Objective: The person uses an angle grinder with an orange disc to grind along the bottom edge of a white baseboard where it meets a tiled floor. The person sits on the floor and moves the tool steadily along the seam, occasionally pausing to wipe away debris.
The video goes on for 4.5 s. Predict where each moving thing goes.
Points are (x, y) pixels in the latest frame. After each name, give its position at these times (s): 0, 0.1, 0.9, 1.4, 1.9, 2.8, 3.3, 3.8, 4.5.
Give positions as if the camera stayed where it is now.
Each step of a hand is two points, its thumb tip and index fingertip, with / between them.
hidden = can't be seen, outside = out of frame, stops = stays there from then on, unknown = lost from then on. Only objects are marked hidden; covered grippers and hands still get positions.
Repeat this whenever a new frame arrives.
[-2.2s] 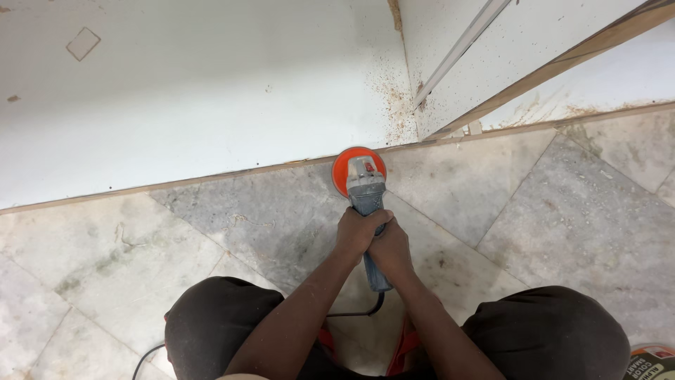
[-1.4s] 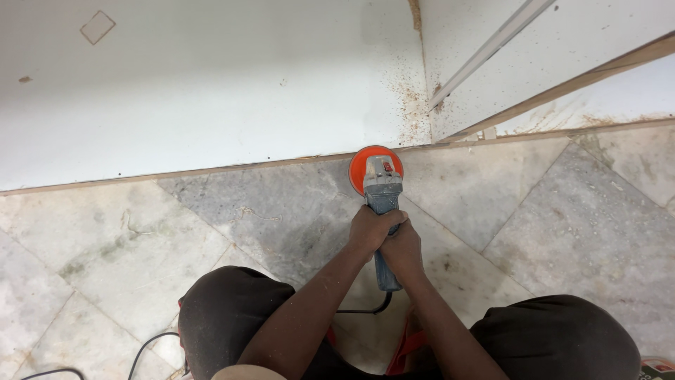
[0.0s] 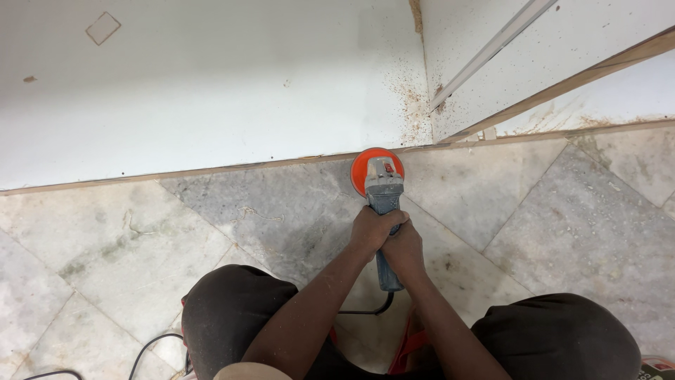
angle grinder with orange disc: (385, 205) (380, 205) (395, 197) (370, 204) (364, 206) (384, 207) (360, 208) (372, 208) (378, 207)
left hand: (404, 216)/(396, 221) (400, 216)/(392, 221) (414, 209)/(402, 213) (388, 215)/(381, 219) (384, 215)/(376, 224) (404, 218)/(395, 223) (381, 215)/(375, 221) (392, 219)/(385, 226) (397, 218)/(388, 225)
right hand: (375, 230)/(393, 224) (372, 229)/(388, 223) (384, 219)/(400, 215) (360, 230)/(379, 222) (357, 232)/(374, 222) (376, 235)/(394, 227) (357, 235)/(375, 225) (367, 237)/(383, 228) (369, 232)/(389, 226)

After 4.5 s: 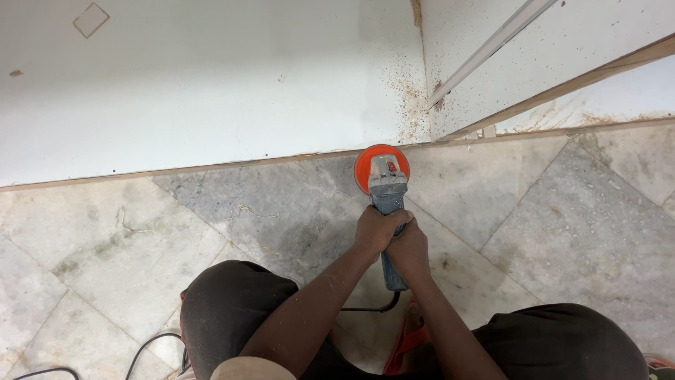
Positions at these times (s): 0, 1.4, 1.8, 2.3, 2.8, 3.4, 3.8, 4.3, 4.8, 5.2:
angle grinder with orange disc: (389, 204) (401, 188) (400, 183) (389, 192) (382, 196) (376, 196) (398, 188) (379, 190) (398, 186) (384, 187)
left hand: (409, 215)/(400, 222) (420, 202)/(409, 205) (419, 197)/(407, 201) (408, 206)/(397, 211) (402, 208)/(391, 214) (396, 208)/(386, 217) (416, 201)/(405, 204) (399, 201)/(391, 209) (417, 198)/(404, 200) (405, 198)/(393, 204)
right hand: (380, 229)/(400, 223) (388, 211)/(407, 208) (388, 208)/(406, 205) (376, 218)/(393, 212) (372, 220)/(389, 215) (365, 221)/(382, 216) (386, 210)/(402, 206) (370, 215)/(386, 211) (386, 208)/(404, 203) (374, 211)/(391, 206)

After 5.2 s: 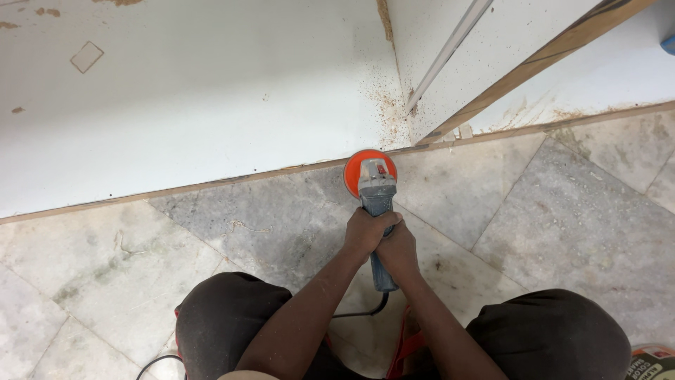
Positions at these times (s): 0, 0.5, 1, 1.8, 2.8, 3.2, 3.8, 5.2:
angle grinder with orange disc: (378, 206) (384, 209) (362, 217) (400, 196) (396, 193) (392, 193) (376, 206) (379, 213)
left hand: (398, 216)/(387, 222) (404, 221)/(395, 224) (383, 227)/(372, 232) (420, 209)/(402, 211) (416, 208)/(397, 209) (413, 207)/(389, 209) (398, 219)/(382, 224) (399, 225)/(383, 226)
right hand: (370, 230)/(386, 224) (375, 233)/(392, 228) (355, 246)/(372, 239) (387, 219)/(403, 215) (385, 216)/(398, 212) (380, 216)/(395, 212) (369, 230)/(381, 224) (368, 238)/(382, 232)

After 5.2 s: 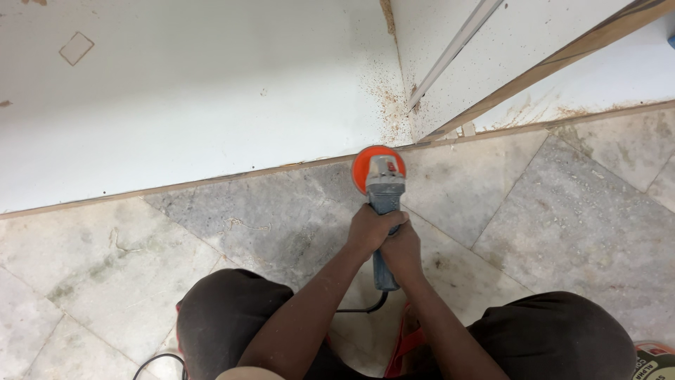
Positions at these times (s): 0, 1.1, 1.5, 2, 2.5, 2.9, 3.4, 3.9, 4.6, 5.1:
angle grinder with orange disc: (385, 204) (350, 211) (383, 201) (369, 203) (348, 207) (386, 201) (365, 205) (340, 211) (378, 206) (354, 208)
left hand: (405, 215)/(389, 216) (370, 220)/(363, 227) (401, 212)/(385, 216) (387, 214)/(378, 219) (366, 216)/(357, 221) (405, 213)/(388, 217) (384, 217)/(369, 221) (359, 219)/(348, 222) (396, 218)/(376, 220) (372, 219)/(358, 222)
right hand: (375, 229)/(388, 223) (343, 237)/(361, 227) (375, 225)/(389, 218) (360, 229)/(375, 221) (342, 234)/(358, 224) (377, 225)/(390, 222) (356, 231)/(374, 224) (335, 238)/(351, 226) (368, 230)/(384, 224) (346, 237)/(362, 225)

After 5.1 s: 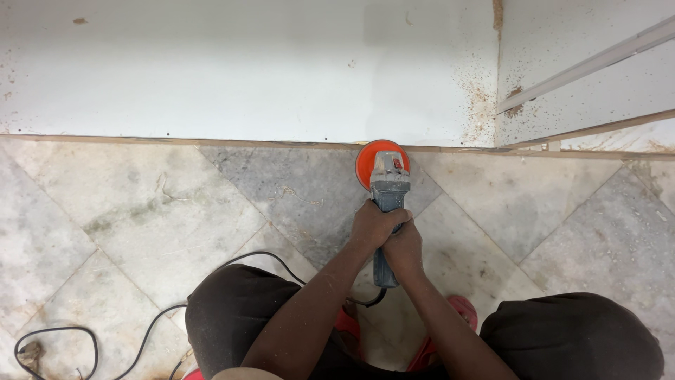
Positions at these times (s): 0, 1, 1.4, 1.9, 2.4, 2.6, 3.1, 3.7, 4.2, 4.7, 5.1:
angle grinder with orange disc: (389, 201) (420, 203) (421, 204) (392, 201) (381, 197) (397, 199) (389, 202) (400, 203) (379, 201) (391, 202) (392, 201)
left hand: (408, 215)/(390, 215) (439, 220)/(410, 214) (440, 222)/(413, 217) (410, 216)/(390, 215) (401, 209)/(379, 209) (416, 214)/(390, 211) (409, 216)/(383, 214) (419, 220)/(394, 216) (397, 215)/(382, 216) (410, 217)/(388, 213) (410, 217)/(389, 215)
right hand: (376, 227)/(393, 219) (405, 225)/(421, 222) (406, 226)/(421, 224) (378, 225)/(396, 218) (370, 223)/(387, 217) (383, 223)/(398, 218) (377, 227)/(392, 220) (385, 227)/(402, 223) (367, 226)/(383, 220) (377, 225)/(394, 220) (379, 225)/(394, 220)

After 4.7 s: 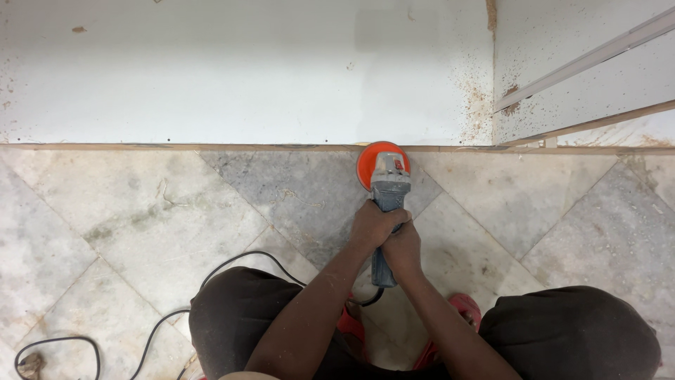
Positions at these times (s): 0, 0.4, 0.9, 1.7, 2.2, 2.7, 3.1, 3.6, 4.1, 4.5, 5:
angle grinder with orange disc: (388, 201) (389, 199) (377, 202) (372, 205) (390, 184) (334, 182) (295, 195) (307, 183) (342, 172) (392, 171) (438, 205)
small bucket with red lid: outside outside outside outside outside outside (178, 373) outside hidden hidden hidden
left hand: (408, 215)/(386, 211) (408, 214)/(387, 213) (397, 215)/(383, 216) (393, 217)/(373, 216) (407, 201)/(375, 193) (171, 355)/(126, 355) outside outside (302, 205)/(264, 221) (398, 190)/(386, 183) (444, 220)/(432, 214)
right hand: (376, 224)/(392, 219) (377, 224)/(392, 219) (367, 226)/(383, 221) (364, 230)/(377, 220) (381, 208)/(383, 205) (324, 204)/(331, 184) (284, 217)/(293, 200) (296, 206)/(303, 191) (328, 190)/(335, 181) (374, 180)/(382, 181) (426, 218)/(431, 218)

